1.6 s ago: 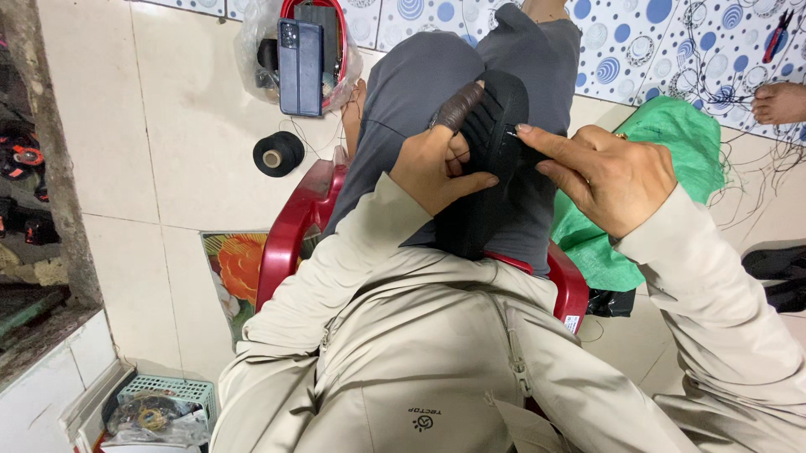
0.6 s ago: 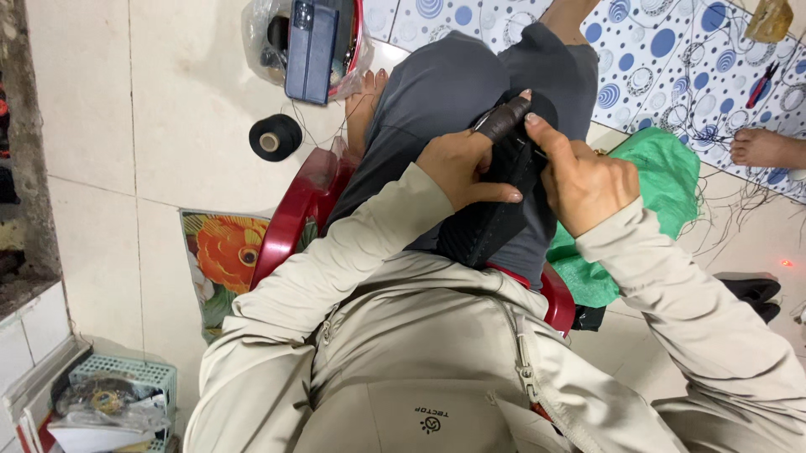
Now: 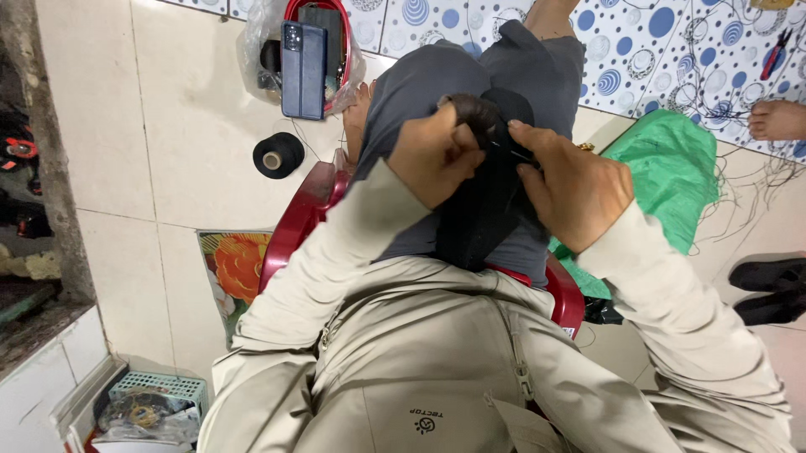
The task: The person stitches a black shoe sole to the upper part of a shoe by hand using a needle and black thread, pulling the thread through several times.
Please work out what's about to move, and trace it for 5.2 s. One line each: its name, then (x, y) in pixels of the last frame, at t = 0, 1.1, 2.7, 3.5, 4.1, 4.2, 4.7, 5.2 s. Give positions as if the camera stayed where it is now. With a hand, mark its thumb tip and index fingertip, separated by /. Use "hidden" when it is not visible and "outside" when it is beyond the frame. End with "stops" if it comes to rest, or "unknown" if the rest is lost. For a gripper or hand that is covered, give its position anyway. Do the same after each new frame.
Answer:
stitching awl needle: (526, 159) (638, 198) (694, 221) (544, 156) (520, 141) (521, 145) (539, 155) (684, 191)
black thread: (469, 141) (576, 167) hidden (401, 136) (451, 120) (449, 120) (471, 137) (579, 160)
left hand: (476, 153)/(465, 142) (476, 163)/(466, 157) outside/(449, 5) (503, 183)/(465, 167) (509, 181)/(485, 96) (506, 186)/(485, 99) (471, 146)/(460, 143) (482, 166)/(458, 154)
right hand: (523, 173)/(515, 126) (627, 214)/(606, 162) (649, 208)/(660, 212) (556, 176)/(541, 139) (529, 155)/(554, 150) (532, 161)/(549, 151) (532, 165)/(538, 119) (695, 188)/(653, 146)

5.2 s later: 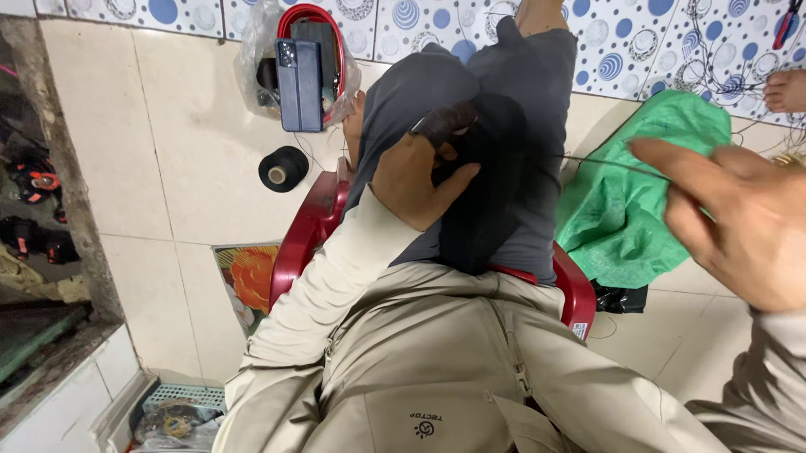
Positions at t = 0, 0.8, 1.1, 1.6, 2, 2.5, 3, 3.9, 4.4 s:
stitching awl needle: (674, 184) (580, 157) (533, 161) (645, 165) (593, 174) (550, 181) (529, 167) (532, 162) (522, 165)
black thread: (567, 157) (526, 160) (493, 149) (577, 131) (439, 92) (434, 135) (444, 121) (449, 149) (458, 161)
left hand: (472, 169)/(448, 159) (493, 201)/(475, 121) (492, 208)/(476, 116) (489, 113)/(446, 141) outside (441, 152)/(434, 81) (502, 193)/(493, 101) (459, 184)/(451, 168) (461, 174)/(449, 112)
right hand: (684, 179)/(639, 140) (536, 169)/(537, 157) (523, 162)/(538, 171) (658, 115)/(665, 138) (557, 164)/(572, 175) (553, 199)/(545, 164) (540, 179)/(526, 149) (524, 177)/(526, 127) (514, 177)/(506, 133)

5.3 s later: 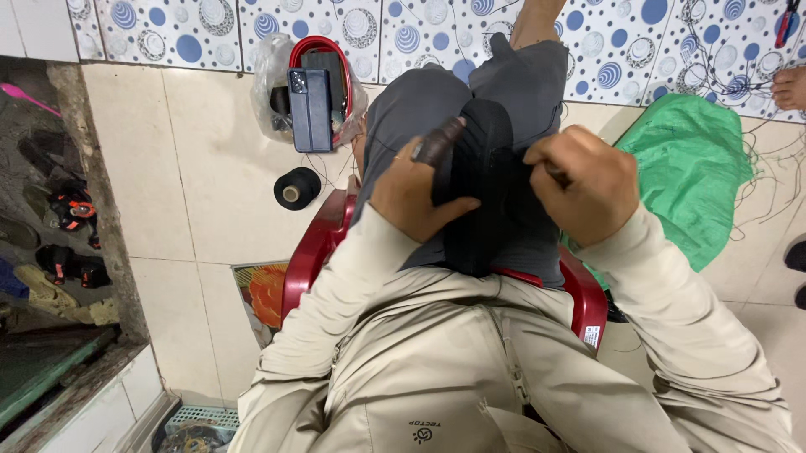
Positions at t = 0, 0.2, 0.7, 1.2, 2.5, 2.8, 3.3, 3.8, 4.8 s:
black slide sandal: (479, 185) (475, 187) (479, 192) (479, 192) (479, 192) (479, 192) (479, 192) (482, 191) (520, 203)
stitching awl needle: (554, 171) (519, 161) (603, 226) (586, 241) (572, 208) (554, 193) (554, 187) (551, 140) (624, 222)
red-handled cutters: (519, 277) (519, 277) (519, 277) (519, 277) (542, 178) (527, 169) (524, 166) (528, 117) (605, 199)
black thread: (519, 161) (492, 152) (519, 167) (539, 176) (511, 138) (524, 143) (404, 51) hidden hidden
left hand: (473, 204)/(454, 120) (472, 205)/(448, 145) (447, 7)/(455, 11) unknown
right hand: (532, 151)/(525, 153) (513, 156)/(518, 156) (561, 228)/(568, 243) (581, 215)/(586, 226) (546, 189)/(552, 168) (526, 173)/(527, 157) (528, 169)/(526, 155) (502, 131)/(521, 99) (599, 207)/(613, 190)

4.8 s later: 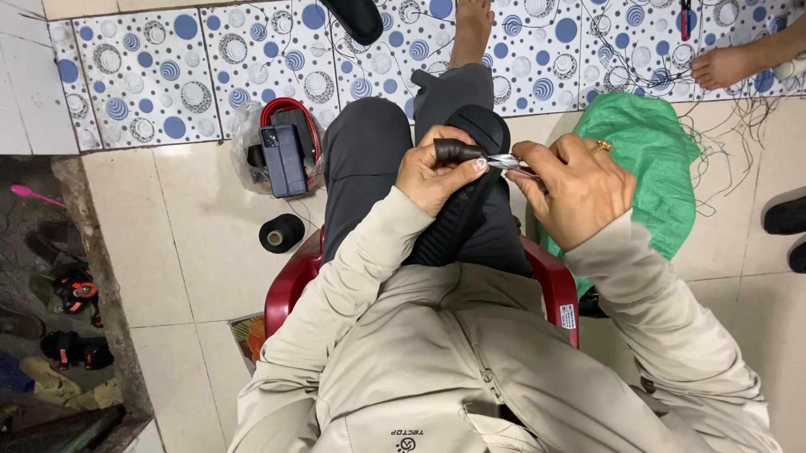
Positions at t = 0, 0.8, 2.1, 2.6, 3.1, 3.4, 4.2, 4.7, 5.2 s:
black slide sandal: (462, 191) (437, 182) (379, 232) (342, 186) (396, 175) (416, 191) (412, 169) (422, 167) (429, 182)
stitching awl needle: (535, 179) hidden (441, 263) (529, 243) hidden hidden hidden (513, 205) (458, 240)
red-handled cutters: (516, 164) (515, 169) (407, 227) (519, 190) (484, 275) (480, 279) (433, 195) (483, 271) (483, 271)
left hand: (483, 160)/(477, 147) (390, 135)/(388, 139) (375, 261)/(349, 250) (302, 244)/(296, 219) (391, 247)/(361, 254) (409, 260)/(374, 255) (428, 254)/(388, 229) (429, 259)/(405, 199) (435, 256)/(417, 201)
right hand: (513, 171)/(519, 154) (512, 173)/(512, 154) (404, 236)/(382, 232) (519, 194)/(507, 194) (492, 284)/(486, 266) (488, 293)/(484, 278) (411, 208)/(421, 172) (502, 221)/(497, 197) (465, 256)/(451, 228)

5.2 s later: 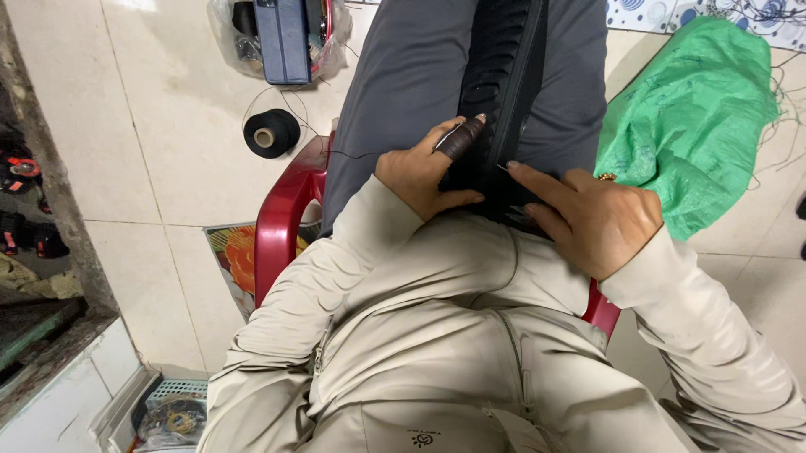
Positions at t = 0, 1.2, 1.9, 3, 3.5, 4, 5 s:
black slide sandal: (500, 94) (488, 98) (497, 78) (495, 88) (489, 93) (524, 89) (493, 96)
stitching awl needle: (526, 184) (494, 165) (492, 169) (534, 187) (550, 197) (593, 184) (689, 153)
black thread: (359, 155) (357, 159) (462, 170) (460, 125) (428, 126) (705, 162) hidden
left hand: (485, 199)/(479, 120) (482, 194)/(474, 120) (445, 168)/(447, 78) (490, 183)/(475, 114) (488, 184)/(457, 107) (385, 166)/(366, 146) (483, 201)/(451, 146)
right hand: (532, 207)/(521, 166) (497, 182)/(501, 174) (480, 161)/(480, 167) (566, 204)/(546, 168) (538, 194)/(552, 184) outside (678, 165)/(675, 127)

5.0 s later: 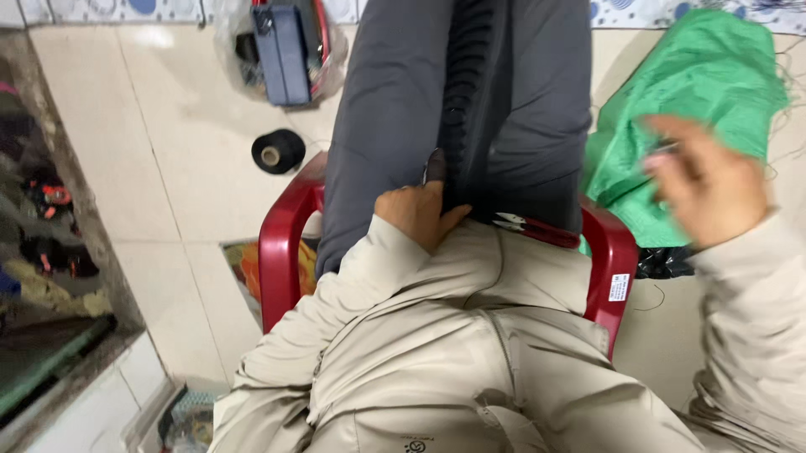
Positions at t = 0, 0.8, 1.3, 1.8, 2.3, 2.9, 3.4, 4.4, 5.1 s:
stitching awl needle: (662, 151) (494, 186) (497, 182) (476, 173) (495, 184) (474, 180) (487, 183) (521, 183) (593, 207)
black thread: hidden (357, 155) (360, 154) (366, 152) (450, 226) (429, 193) (395, 142) (430, 145) (421, 151)
left hand: (468, 208)/(435, 157) (469, 203)/(433, 165) (474, 201)/(439, 159) (472, 201)/(440, 187) (447, 252)/(442, 240) (428, 209)/(429, 198) (453, 202)/(437, 136) (481, 204)/(442, 183) (478, 213)/(434, 173)
right hand: (654, 163)/(646, 126) (510, 199)/(486, 167) (517, 191)/(473, 153) (491, 180)/(459, 147) (490, 196)/(479, 156) (478, 192)/(468, 162) (499, 195)/(463, 160) (496, 192)/(490, 181) (537, 226)/(535, 218)

